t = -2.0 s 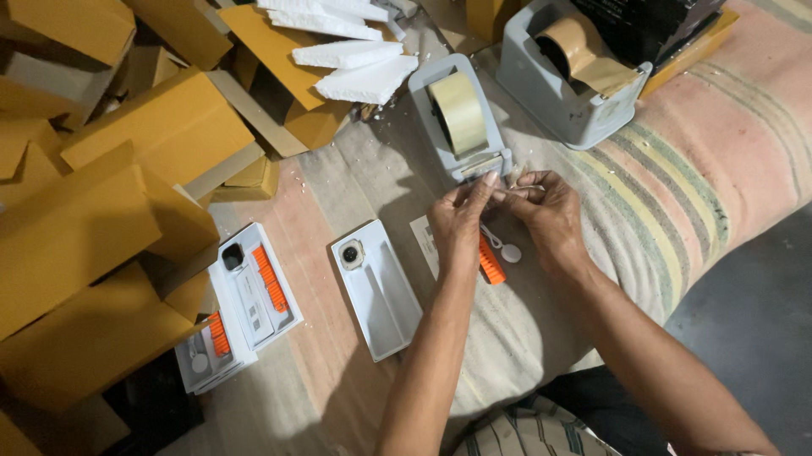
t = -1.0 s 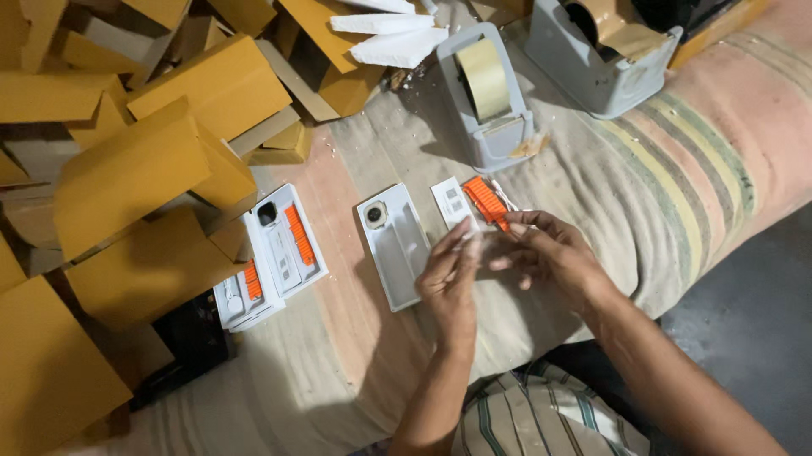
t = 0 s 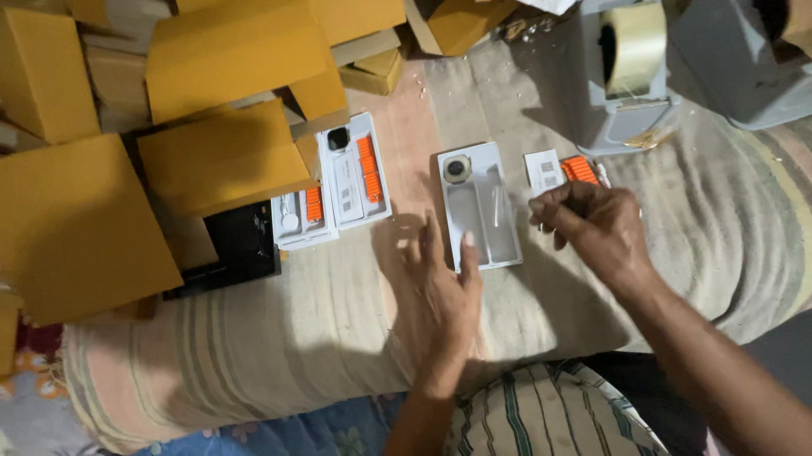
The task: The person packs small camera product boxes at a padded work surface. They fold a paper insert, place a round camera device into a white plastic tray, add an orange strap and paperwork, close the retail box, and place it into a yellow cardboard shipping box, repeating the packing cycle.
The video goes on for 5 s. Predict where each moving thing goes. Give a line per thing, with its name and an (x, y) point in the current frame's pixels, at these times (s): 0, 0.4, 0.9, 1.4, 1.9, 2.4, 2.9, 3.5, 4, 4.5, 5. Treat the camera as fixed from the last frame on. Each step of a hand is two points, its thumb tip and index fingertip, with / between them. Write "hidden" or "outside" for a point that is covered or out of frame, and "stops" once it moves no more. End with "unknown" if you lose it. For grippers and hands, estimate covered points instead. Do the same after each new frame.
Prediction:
strip of clear tape: (513, 209) (478, 187) (476, 190) (473, 193) (474, 192) (476, 191) hidden hidden hidden hidden hidden
left hand: (474, 236)/(430, 213) (476, 246)/(466, 229) (479, 246)/(447, 218) (473, 242)/(440, 202) (486, 227)/(455, 185) (485, 227)/(455, 186) (486, 229)/(457, 182) (488, 237)/(457, 185) (485, 244)/(450, 188) (482, 247)/(451, 198) (482, 252)/(456, 204)
right hand: (541, 205)/(540, 209) (499, 181)/(500, 185) (493, 182)/(498, 186) (489, 187)/(494, 190) (487, 188)/(494, 190) (507, 184)/(517, 166) (460, 228)/(467, 181) (469, 225)/(489, 179) (476, 251)/(500, 188) (480, 255)/(501, 212) (487, 246)/(496, 202)

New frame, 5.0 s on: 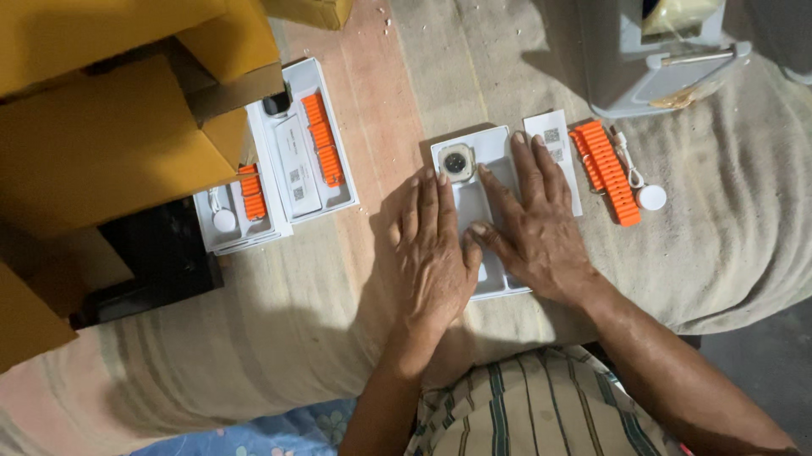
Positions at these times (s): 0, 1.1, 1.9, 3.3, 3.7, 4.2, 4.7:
left hand: (471, 234)/(437, 176) (512, 141)/(471, 93) (469, 87)/(436, 45) (470, 83)/(423, 48) (480, 108)/(429, 70) (477, 87)/(427, 53) (492, 136)/(419, 97)
right hand: (477, 227)/(487, 170) (528, 213)/(530, 185) (527, 243)/(522, 229) stops

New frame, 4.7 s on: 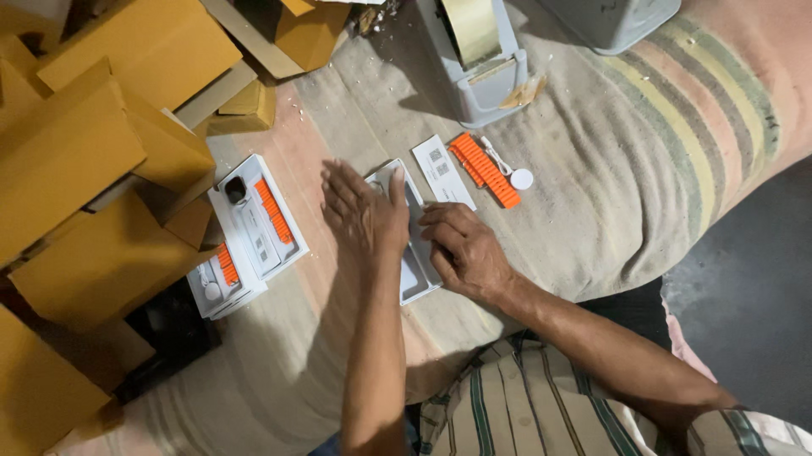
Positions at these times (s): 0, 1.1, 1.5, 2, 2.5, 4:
white charging cable with round puck: (507, 167) (504, 164) (519, 157) (480, 238) (447, 217) (447, 217)
left hand: (397, 173)/(334, 161) (382, 277)/(362, 248) (383, 273)/(367, 251) (382, 268)/(370, 253) (369, 269)/(363, 252) (472, 97)/(487, 95)
right hand: (440, 248)/(429, 239) (522, 189)/(523, 162) (542, 172)/(547, 155) (499, 203)/(492, 197) (498, 121)/(493, 106) (517, 108)/(540, 81)

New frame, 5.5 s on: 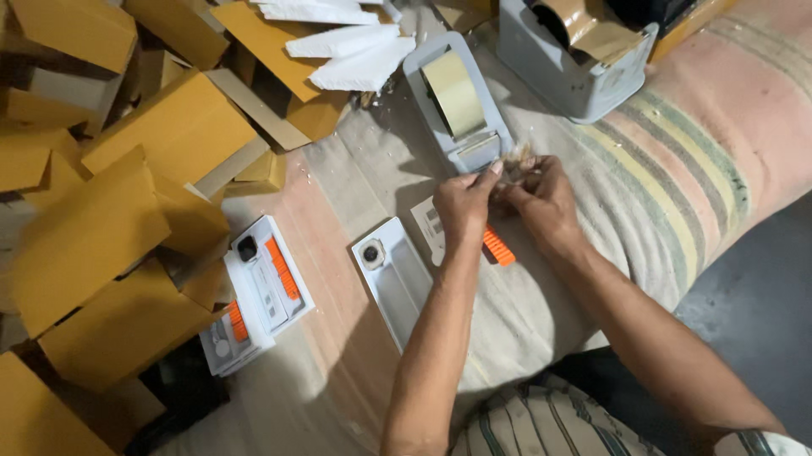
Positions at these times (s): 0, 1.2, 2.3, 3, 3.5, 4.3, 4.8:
strip of clear tape: (500, 181) (372, 257) (374, 253) (372, 255) (374, 253) (367, 251) hidden
left hand: (498, 163)/(492, 169) (413, 336)/(380, 321) (458, 338)/(384, 302) (470, 336)/(393, 298) (473, 339)/(393, 297) (427, 301)/(389, 280) (426, 292)/(385, 286)
right hand: (505, 183)/(523, 163) (406, 280)/(388, 248) (399, 284)/(386, 248) (395, 284)/(385, 253) (401, 280)/(390, 253) (367, 290)/(374, 253) (357, 257)/(356, 235)

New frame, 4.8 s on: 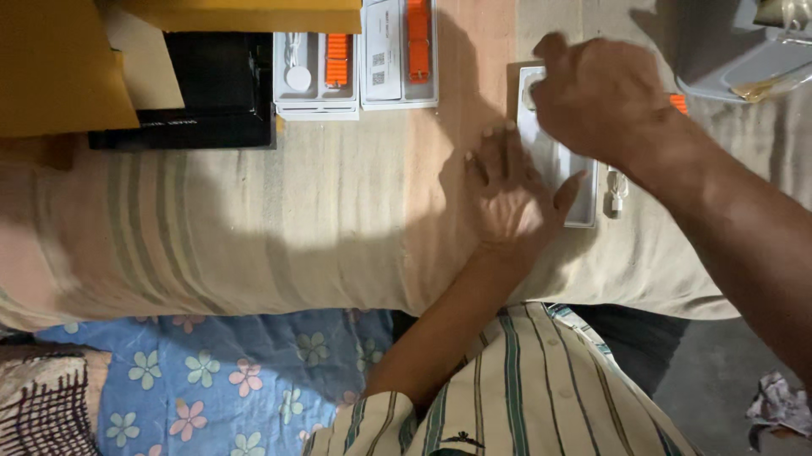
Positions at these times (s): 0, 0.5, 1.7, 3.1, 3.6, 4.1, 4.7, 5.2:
white charging cable with round puck: (615, 190) (615, 190) (615, 190) (615, 190) (615, 190) (623, 160) (562, 152) (545, 151)
left hand: (578, 173)/(519, 139) (540, 174)/(524, 154) (540, 170)/(531, 169) (492, 158)/(490, 167) (493, 159)/(489, 167) (489, 161)/(488, 161) (498, 159)/(498, 164) (499, 165)/(502, 165)
right hand: (550, 81)/(557, 54) (678, 190)/(672, 179) (569, 278)/(578, 240) (568, 248)/(571, 221) (590, 244)/(588, 221) (609, 219)/(622, 211) (566, 207)/(572, 209) (530, 207)/(553, 218)

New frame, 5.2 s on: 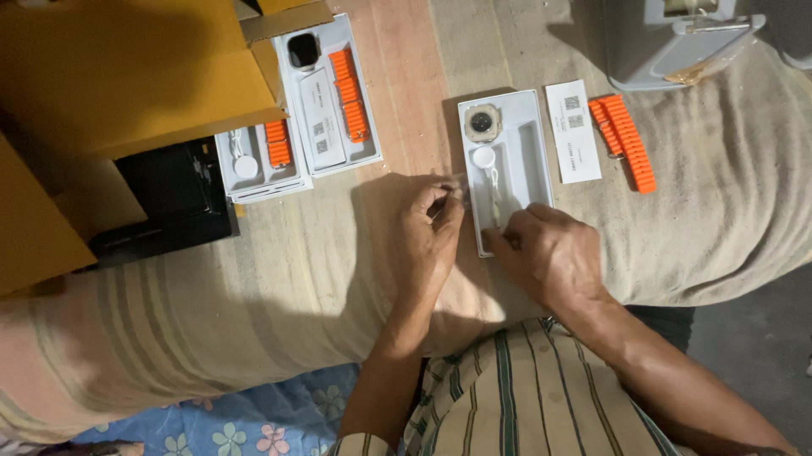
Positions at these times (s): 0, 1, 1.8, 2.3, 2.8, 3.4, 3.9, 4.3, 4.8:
left hand: (455, 196)/(460, 194) (460, 200)/(461, 191) (495, 216)/(487, 189) (486, 227)/(485, 189) (488, 244)/(483, 179) (510, 263)/(477, 180) (499, 249)/(477, 172) (528, 288)/(476, 173) (490, 251)/(474, 174)
right hand: (492, 233)/(516, 238) (518, 216)/(505, 187) (514, 211)/(494, 191) (516, 231)/(500, 193) (496, 244)/(503, 189) (494, 235)/(500, 170) (491, 254)/(501, 178) (490, 252)/(495, 172) (505, 254)/(496, 198)

